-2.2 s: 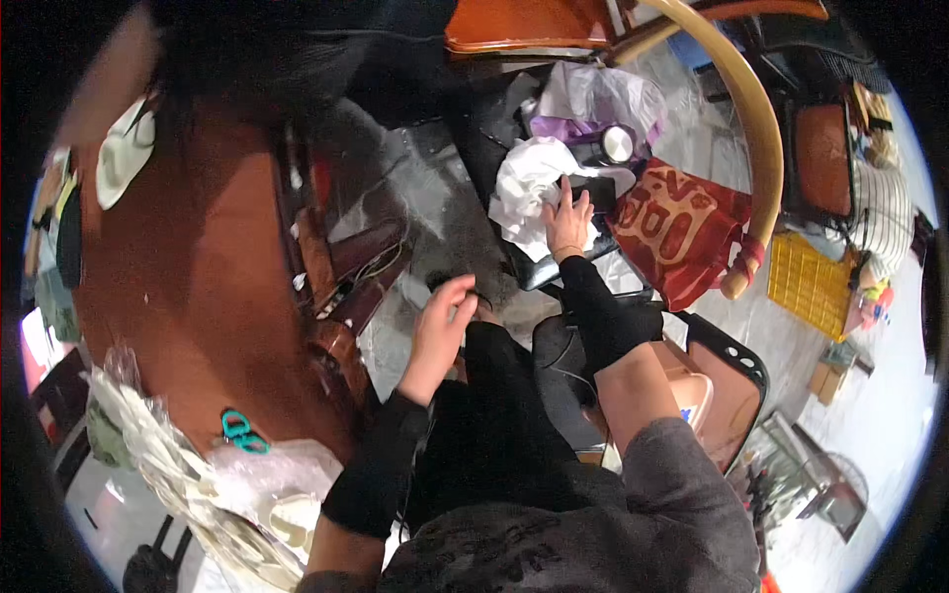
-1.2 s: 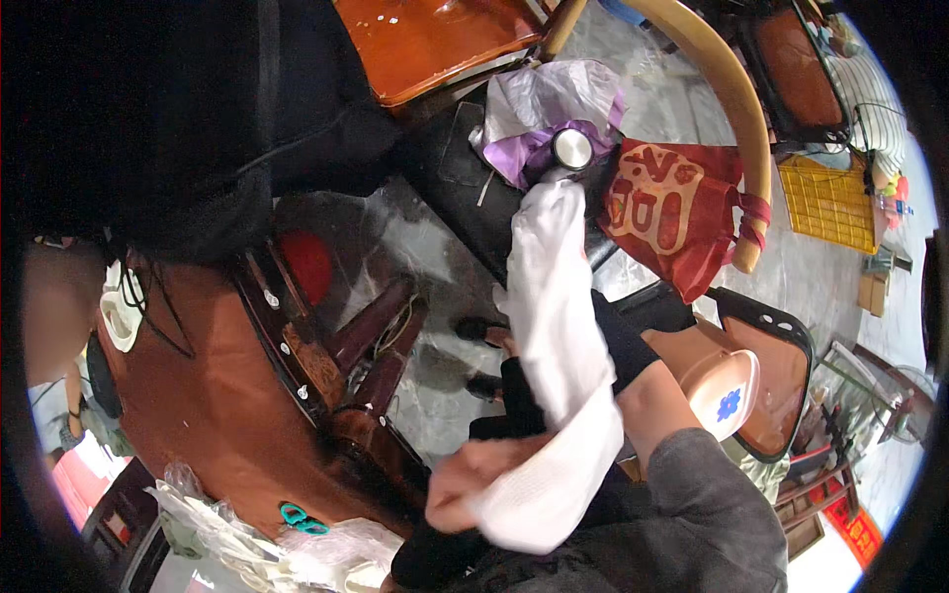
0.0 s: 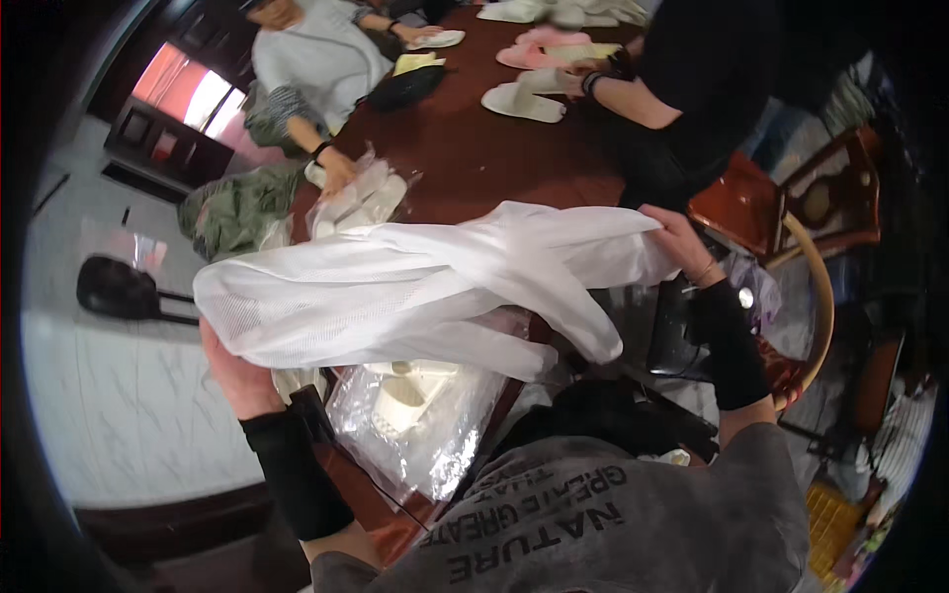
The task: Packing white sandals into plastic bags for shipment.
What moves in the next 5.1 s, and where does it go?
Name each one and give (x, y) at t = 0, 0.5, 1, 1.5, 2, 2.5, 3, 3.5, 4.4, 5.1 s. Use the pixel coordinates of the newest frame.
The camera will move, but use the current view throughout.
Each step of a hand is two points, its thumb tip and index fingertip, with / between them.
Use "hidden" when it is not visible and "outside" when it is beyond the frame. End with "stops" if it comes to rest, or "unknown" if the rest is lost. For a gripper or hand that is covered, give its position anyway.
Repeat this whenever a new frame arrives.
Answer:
white mesh garment: (430, 289) (372, 398) (346, 439) (264, 560) outside outside outside (479, 577) hidden hidden
cream slide sandal: hidden hidden hidden (393, 369) (393, 369) (393, 369) (393, 369) (393, 369) (393, 369) (440, 330)
left hand: (225, 308)/(217, 286) (254, 370)/(267, 338) (244, 464)/(245, 444) (211, 570)/(182, 554) (371, 592)/(361, 586) outside/(387, 564) outside outside/(469, 566) (363, 416)/(348, 408) (400, 420)/(377, 418)
right hand: (644, 225)/(635, 220) (482, 273)/(449, 232) (365, 341)/(355, 309) (238, 560)/(245, 533) (253, 573)/(283, 572) outside unknown

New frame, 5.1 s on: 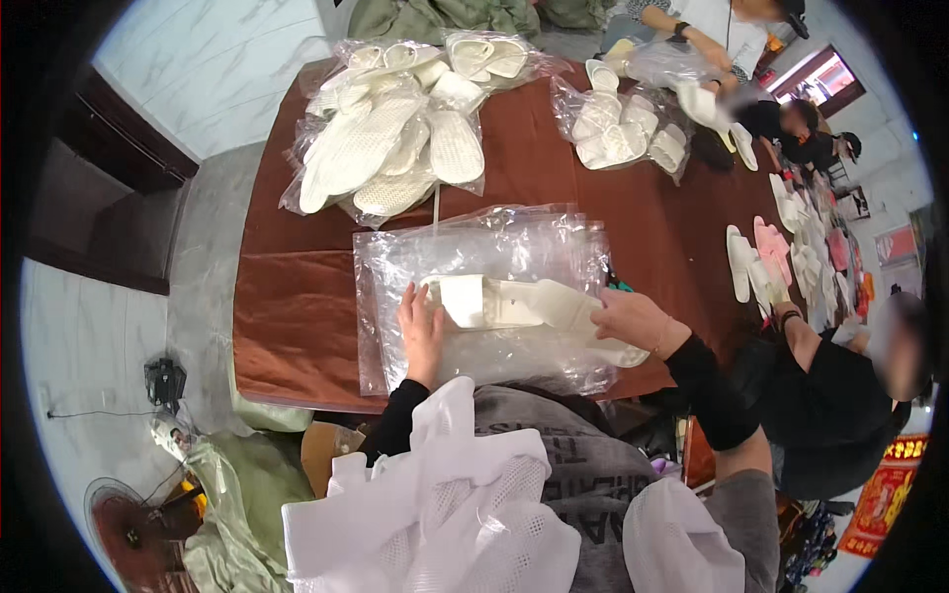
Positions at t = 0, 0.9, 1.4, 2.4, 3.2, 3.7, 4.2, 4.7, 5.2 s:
cream slide sandal: (578, 316) (630, 253) (693, 246) stops
cream slide sandal: (477, 302) (632, 214) (688, 250) stops
pair of cream slide sandals: hidden hidden hidden (475, 271) (478, 311) (481, 311) (484, 312) (483, 300) (510, 296)
clear plastic bag: hidden hidden hidden (482, 271) (486, 308) stops
left hand: (434, 312)/(420, 288) (404, 306)/(409, 291) (413, 288)/(408, 265) (376, 234)/(380, 235) (412, 302)/(389, 274) (414, 303)/(391, 274) (415, 302)/(392, 273) (418, 302)/(394, 272) (419, 305)/(405, 276)
right hand: (600, 331)/(600, 318) (657, 283)/(657, 272) (534, 339)/(518, 320) (533, 340)/(521, 323) (574, 311)/(566, 309) (541, 321)/(546, 311) (543, 326)/(544, 317) (543, 290)/(553, 281) (567, 276)/(579, 267)

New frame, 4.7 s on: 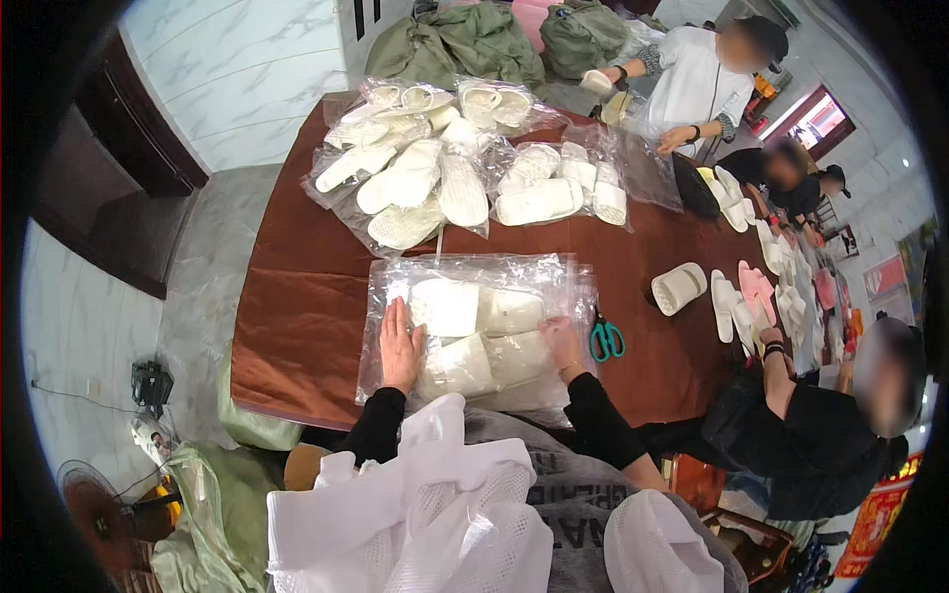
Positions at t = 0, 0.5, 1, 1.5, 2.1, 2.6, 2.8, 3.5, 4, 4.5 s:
pair of cream slide sandals: (479, 335) (505, 331) (669, 310) (515, 326) (503, 327) (503, 327) (503, 327) (503, 327) (496, 328) (499, 317)
teal-handled scissors: (605, 337) (605, 337) (605, 337) (605, 337) (600, 327) (573, 352) (525, 365) (530, 348) hidden hidden
left hand: (419, 330)/(399, 299) (419, 334)/(408, 304) (420, 336)/(403, 305) (423, 335)/(403, 305) (430, 337)/(438, 317) (455, 344)/(454, 337) (450, 330)/(447, 326) (426, 330)/(424, 325) (244, 449)/(244, 449) (299, 508)/(294, 510)
right hand: (537, 328)/(546, 321) (560, 315)/(571, 307) (720, 330)/(728, 326) (578, 316)/(584, 304) (600, 352)/(612, 326) (554, 364)/(561, 330) (518, 380)/(524, 344) (528, 359)/(534, 333) (554, 341)/(559, 329) (521, 341)/(525, 338)

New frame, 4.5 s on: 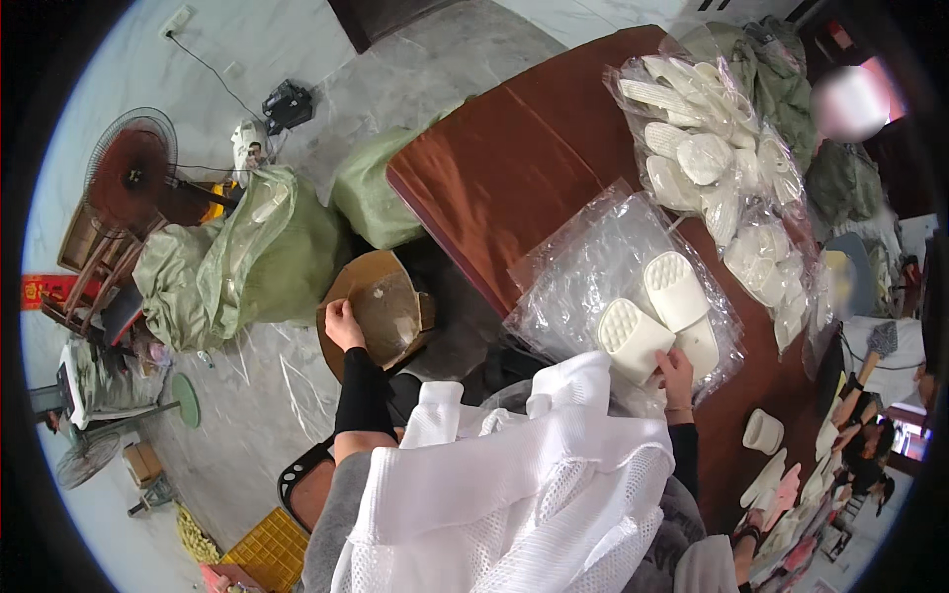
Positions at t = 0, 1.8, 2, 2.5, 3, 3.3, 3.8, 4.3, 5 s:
pair of cream slide sandals: (660, 319) (773, 394) stops
pair of cream slide sandals: hidden (708, 178) (708, 178) (708, 178) (759, 190) (715, 288) (638, 324) stops
clear plastic bag: hidden (708, 180) (708, 180) (708, 180) (757, 191) (715, 296) (635, 322) (637, 325) (647, 327)
left hand: (343, 303)/(336, 300) (613, 281)/(631, 252) (620, 279)/(637, 252) (673, 196)/(711, 197) (761, 136)/(760, 146) (700, 201)/(695, 212) (587, 294)/(604, 265) (589, 288)/(610, 261) (578, 282)/(601, 259)
right hand: (656, 351)/(658, 352) (722, 388)/(738, 371) (656, 386)/(675, 354) (634, 384)/(656, 347) (637, 383)/(657, 349) (640, 376)/(661, 347) (675, 388)/(683, 373) (690, 381)/(691, 381) (707, 368)/(703, 365)

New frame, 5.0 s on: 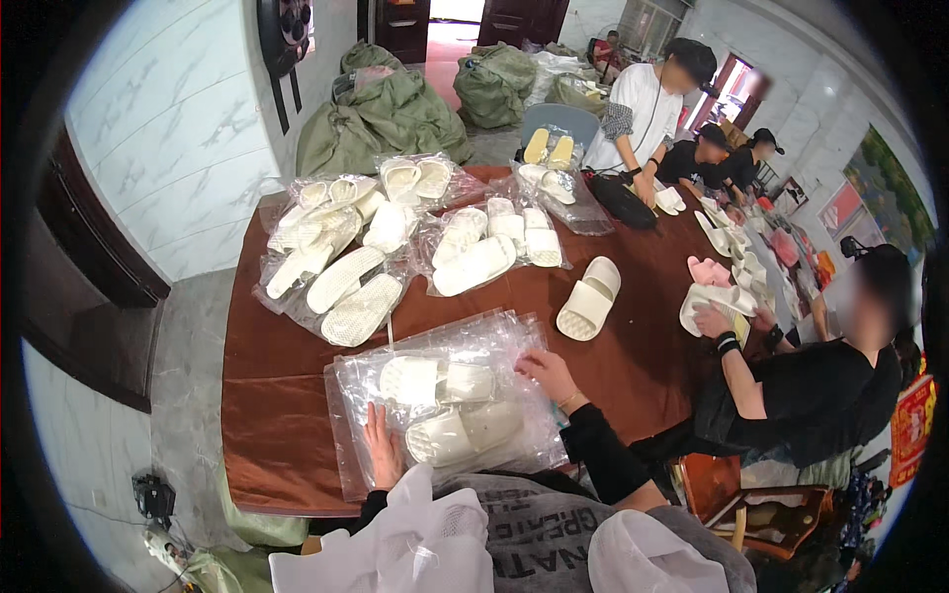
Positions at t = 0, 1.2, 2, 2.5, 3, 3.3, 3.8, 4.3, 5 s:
pair of cream slide sandals: (451, 408) (455, 407) (439, 408) (427, 410) (421, 412) (449, 409) (451, 418) (484, 409) (479, 401)
left hand: (392, 435)/(382, 408) (396, 436)/(382, 406) (358, 428)/(344, 422) (360, 425)/(347, 426) (347, 427)/(335, 417) (372, 428)/(358, 411) (399, 426)/(382, 399) (413, 423)/(389, 395) (427, 455)/(404, 420)
right hand: (520, 363)/(518, 363) (510, 422)/(514, 408) (488, 394)/(483, 390) (471, 399)/(467, 397) (456, 406)/(449, 399) (483, 400)/(476, 389) (489, 408)/(489, 396) (528, 394)/(524, 385) (516, 390)/(524, 364)

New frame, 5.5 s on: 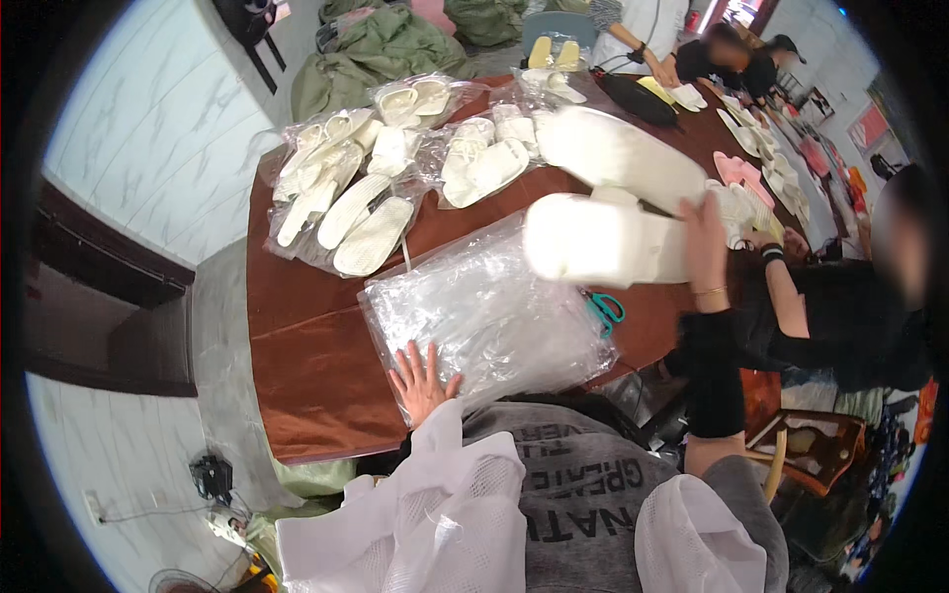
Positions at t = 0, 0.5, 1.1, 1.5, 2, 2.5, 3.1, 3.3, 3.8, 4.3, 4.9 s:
pair of cream slide sandals: (615, 200) (559, 273) (665, 207) (665, 207) (665, 207) (665, 207) (665, 207) (665, 207) hidden hidden hidden
bagged pair of white sandals: (515, 129) (515, 129) (515, 129) (515, 129) (515, 129) (515, 129) (536, 133) (544, 143) (620, 163) (500, 305) (491, 318)
bagged pair of white sandals: (479, 162) (479, 162) (479, 162) (479, 162) (479, 162) (479, 162) (479, 162) (479, 162) (533, 169) (532, 192) (532, 192)
right hand: (682, 202)/(692, 204) (603, 252)/(613, 250) (639, 200)/(630, 184) (636, 569)/(683, 550) (538, 504)/(543, 475) (530, 314)/(519, 298) (537, 149)/(543, 134) (545, 139)/(551, 137) (633, 127)/(635, 132) (512, 314)/(500, 306) (564, 298)/(563, 299)

